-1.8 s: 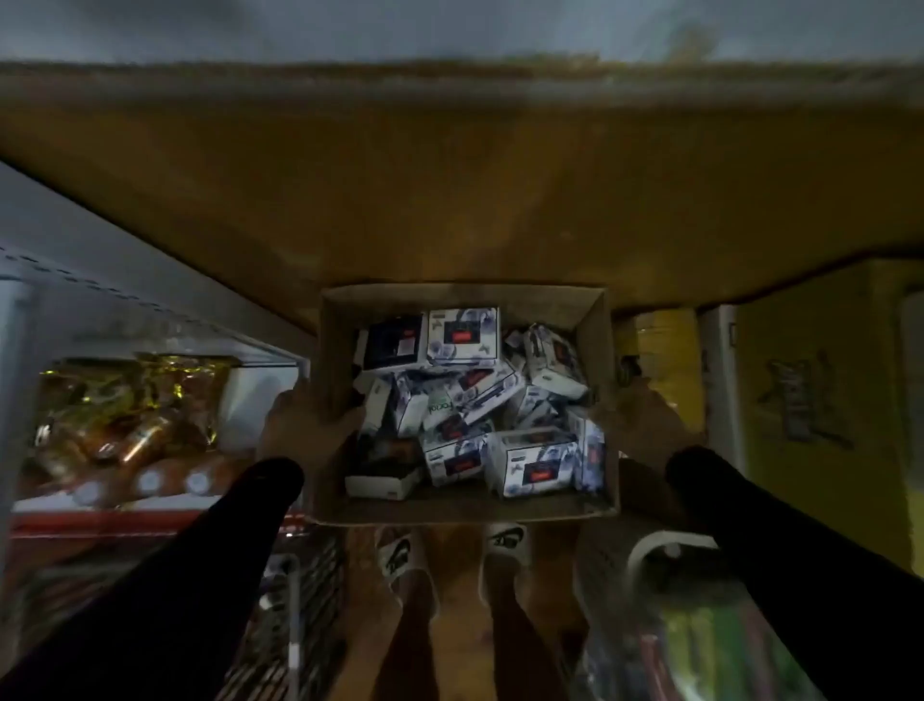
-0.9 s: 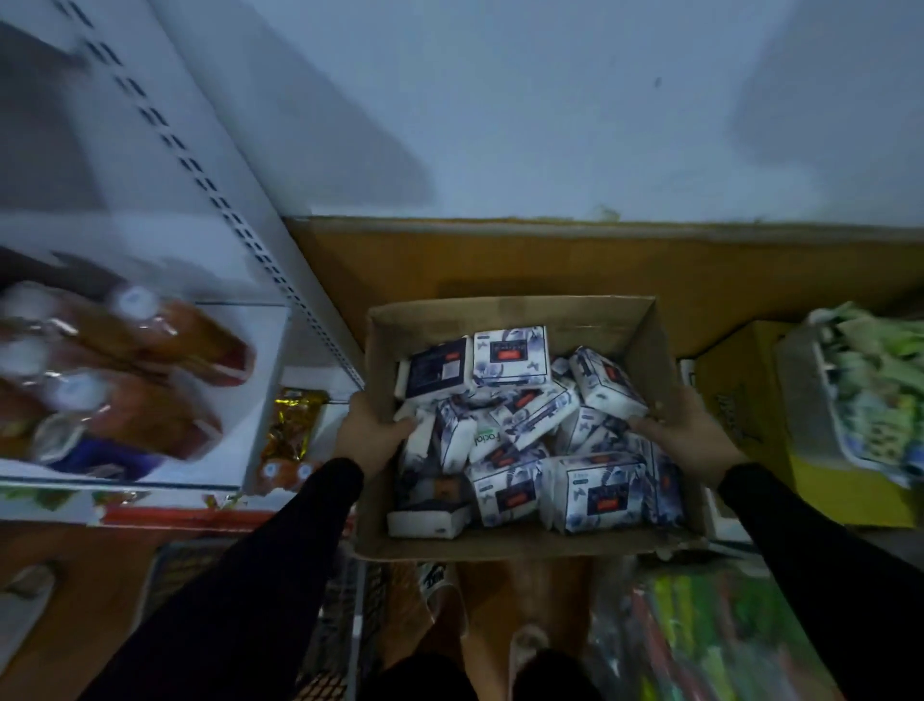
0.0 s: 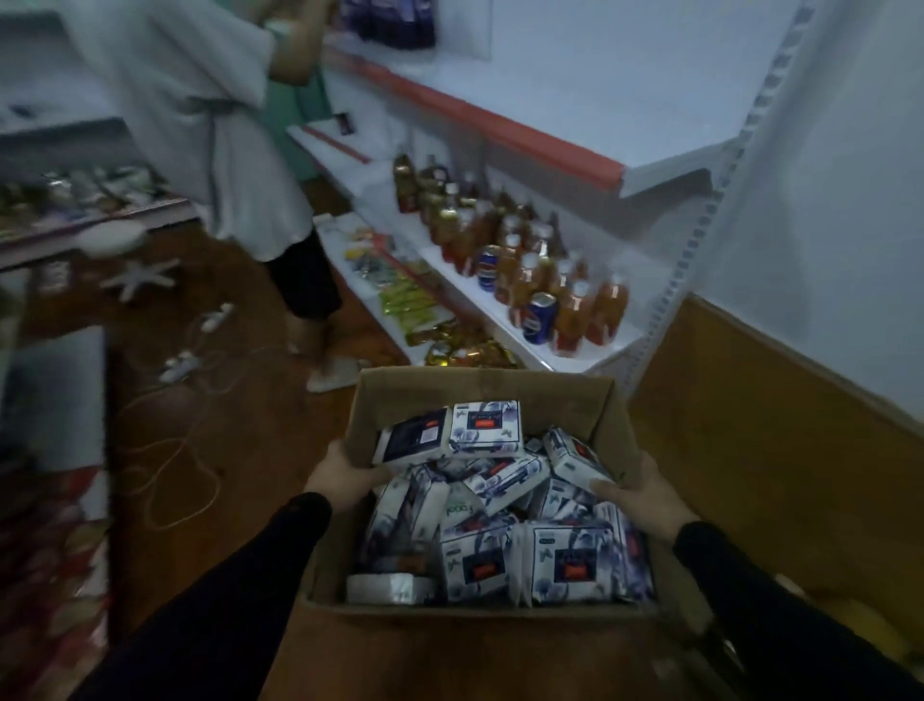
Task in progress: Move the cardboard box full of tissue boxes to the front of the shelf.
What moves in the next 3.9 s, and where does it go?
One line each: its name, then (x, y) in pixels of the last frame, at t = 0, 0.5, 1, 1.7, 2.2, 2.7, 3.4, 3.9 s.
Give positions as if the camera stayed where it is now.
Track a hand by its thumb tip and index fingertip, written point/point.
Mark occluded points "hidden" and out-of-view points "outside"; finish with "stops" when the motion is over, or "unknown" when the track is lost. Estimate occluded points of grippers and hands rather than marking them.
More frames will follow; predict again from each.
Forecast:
open cardboard box: (491, 491) (181, 471) (76, 398) (32, 279) (35, 222) (43, 188) (62, 141) (49, 129)
blue and white tissue box: (485, 426) (155, 413) (40, 359) (5, 250) (15, 197) (27, 167) (45, 124) (35, 114)
blue and white tissue box: (507, 480) (196, 453) (88, 383) (40, 269) (44, 214) (48, 182) (67, 136) (53, 125)
blue and white tissue box: (569, 562) (269, 494) (162, 399) (97, 280) (91, 223) (86, 192) (101, 143) (84, 132)
blue and white tissue box: (478, 564) (182, 537) (86, 444) (39, 308) (44, 243) (43, 208) (68, 156) (54, 143)
left hand: (396, 469)/(354, 445) (44, 486)/(9, 509) outside outside outside outside (7, 133)/outside outside
right hand: (585, 476)/(618, 445) (267, 420)/(315, 387) (141, 345)/(184, 328) (94, 244)/(123, 236) (84, 193)/(111, 193) (76, 160)/(109, 166) (96, 124)/(114, 126) (82, 111)/(97, 115)

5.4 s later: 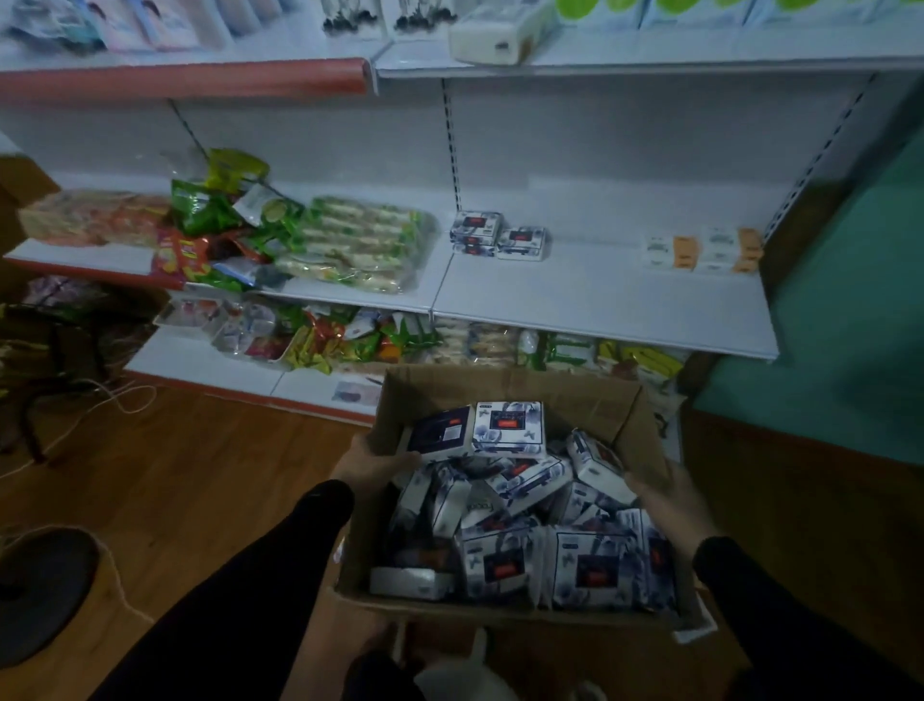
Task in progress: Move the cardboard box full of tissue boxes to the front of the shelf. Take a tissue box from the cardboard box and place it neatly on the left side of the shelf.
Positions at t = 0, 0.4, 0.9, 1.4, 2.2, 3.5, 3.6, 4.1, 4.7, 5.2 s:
open cardboard box: (517, 494) (477, 438) (500, 499) (498, 500) (508, 477) stops
blue and white tissue box: (508, 426) (513, 425) (517, 460) (518, 467) (516, 459) (525, 439) (527, 422) (509, 308) (474, 273) (471, 267)
blue and white tissue box: (530, 481) (511, 461) (520, 494) (520, 499) (522, 485) stops
blue and white tissue box: (591, 567) (535, 533) (543, 546) (542, 550) (542, 531) stops
blue and white tissue box: (498, 562) (477, 510) (497, 532) (498, 536) (503, 520) stops
left hand: (424, 455)/(379, 443) (444, 430)/(432, 431) (462, 472)/(456, 469) (466, 476)/(459, 471) (470, 473)/(465, 464) (509, 454)/(515, 433) (511, 440)/(517, 420) (489, 335)/(495, 313) (477, 296)/(478, 283) (490, 286)/(479, 266)
right hand: (624, 469)/(642, 457) (571, 470)/(603, 475) (575, 500)/(585, 497) (572, 504)/(588, 500) (563, 486)/(575, 487) (532, 438)/(540, 431) (532, 423)/(540, 416) (546, 332)/(556, 317) (547, 308)/(568, 286) (546, 308)/(568, 286)

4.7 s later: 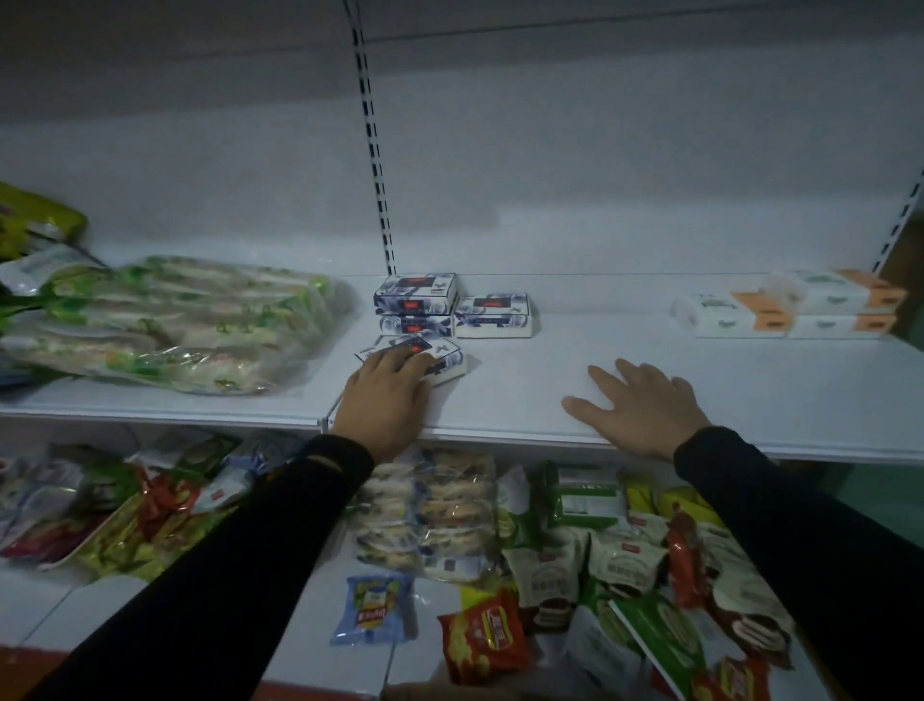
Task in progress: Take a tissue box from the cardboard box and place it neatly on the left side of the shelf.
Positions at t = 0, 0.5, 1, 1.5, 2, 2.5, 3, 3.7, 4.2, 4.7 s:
blue and white tissue box: (416, 358) (410, 350) (411, 333) stops
blue and white tissue box: outside outside outside outside outside outside outside (456, 443) (398, 389) (398, 379)
left hand: (422, 384)/(424, 366) (446, 366)/(425, 337) (443, 349)/(427, 331) (439, 349)/(423, 327) (481, 676)/(463, 614) outside outside (441, 481)/(438, 415) (412, 411)/(394, 370) (401, 384)/(392, 368)
right hand: (565, 400)/(590, 366) (565, 399)/(590, 365) (566, 397)/(590, 363) (567, 399)/(591, 368) (585, 661)/(585, 605) outside outside (636, 449)/(629, 434) (612, 406)/(631, 375) (608, 405)/(631, 374)

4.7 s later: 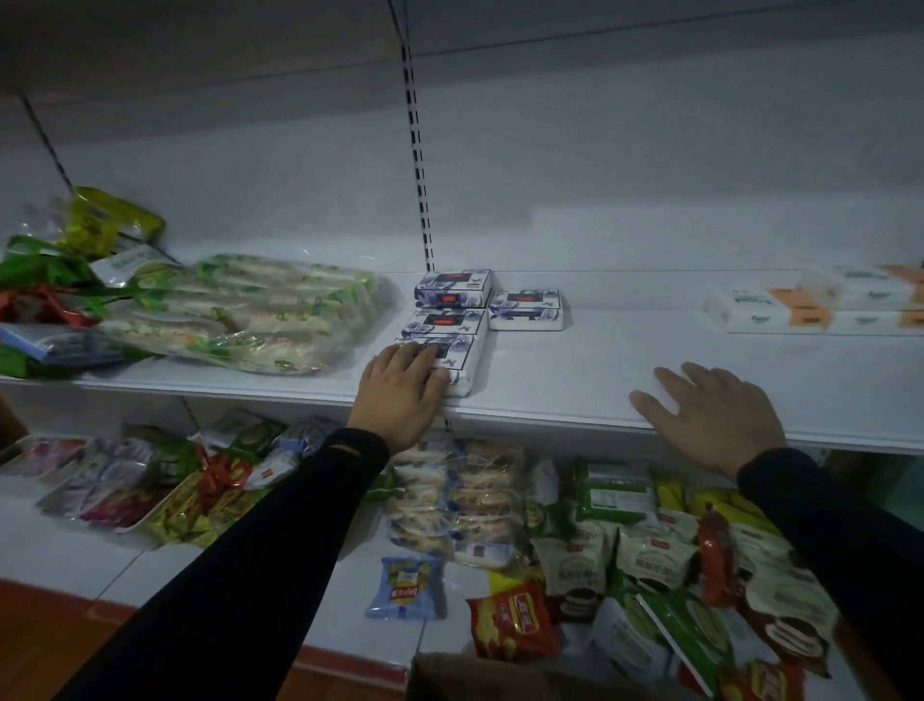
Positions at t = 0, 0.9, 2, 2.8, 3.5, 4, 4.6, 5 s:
blue and white tissue box: hidden hidden outside (592, 484) (536, 346) (554, 341) (525, 331) (523, 328)
left hand: (439, 367)/(430, 355) (445, 405)/(420, 361) outside (586, 535)/(600, 473) (574, 359)/(555, 343) (583, 356)/(572, 343) (560, 350)/(538, 345) (577, 353)/(543, 338)
right hand: (634, 391)/(659, 365) (641, 393)/(663, 373) outside (640, 461)/(626, 460) (680, 386)/(702, 358) stops

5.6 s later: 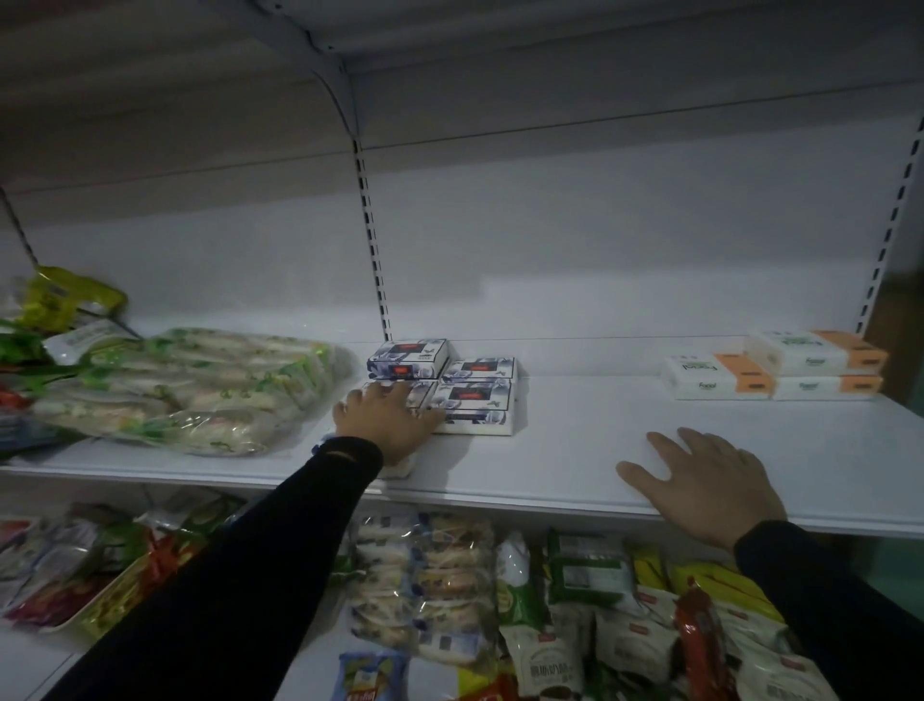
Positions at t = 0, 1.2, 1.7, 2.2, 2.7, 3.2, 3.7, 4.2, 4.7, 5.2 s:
blue and white tissue box: outside outside outside outside (528, 609) (473, 460) (466, 449) stops
left hand: (441, 409)/(405, 384) outside outside outside (518, 673)/(536, 569) (513, 499)/(493, 441) (501, 477)/(483, 427) (500, 471)/(480, 432) outside outside
right hand: (621, 461)/(649, 428) outside outside outside (569, 555)/(552, 553) (623, 468)/(647, 437) (614, 477)/(643, 442) (613, 477)/(643, 444) (616, 600)/(627, 560) outside

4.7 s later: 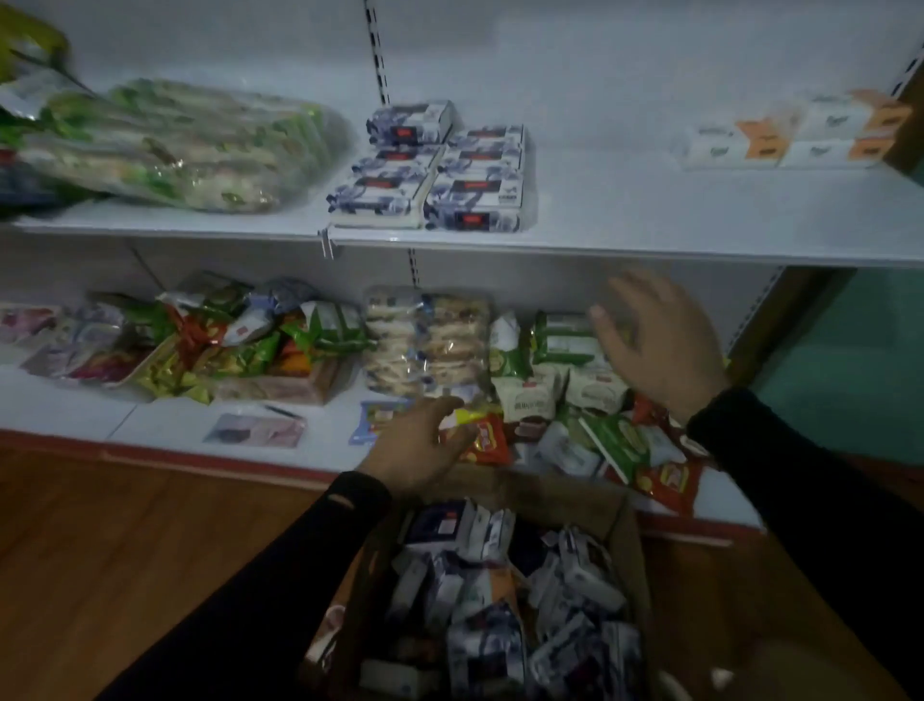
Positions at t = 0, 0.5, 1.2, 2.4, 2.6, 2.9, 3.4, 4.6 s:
blue and white tissue box: (487, 653) (486, 648) (492, 518) (507, 89) (493, 101) (487, 102) (491, 91) hidden
left hand: (475, 424)/(462, 397) (464, 635)/(457, 608) (459, 482)/(458, 465) (501, 108)/(508, 77) (494, 125)/(497, 94) (515, 125)/(503, 125) (507, 96)/(495, 99) (440, 534)/(425, 503)
right hand: (600, 309)/(614, 287) (506, 611)/(514, 620) (516, 499)/(520, 489) (601, 208)/(625, 187) (599, 207)/(625, 185) (600, 207)/(625, 185) (600, 211)/(626, 192) (472, 534)/(481, 513)

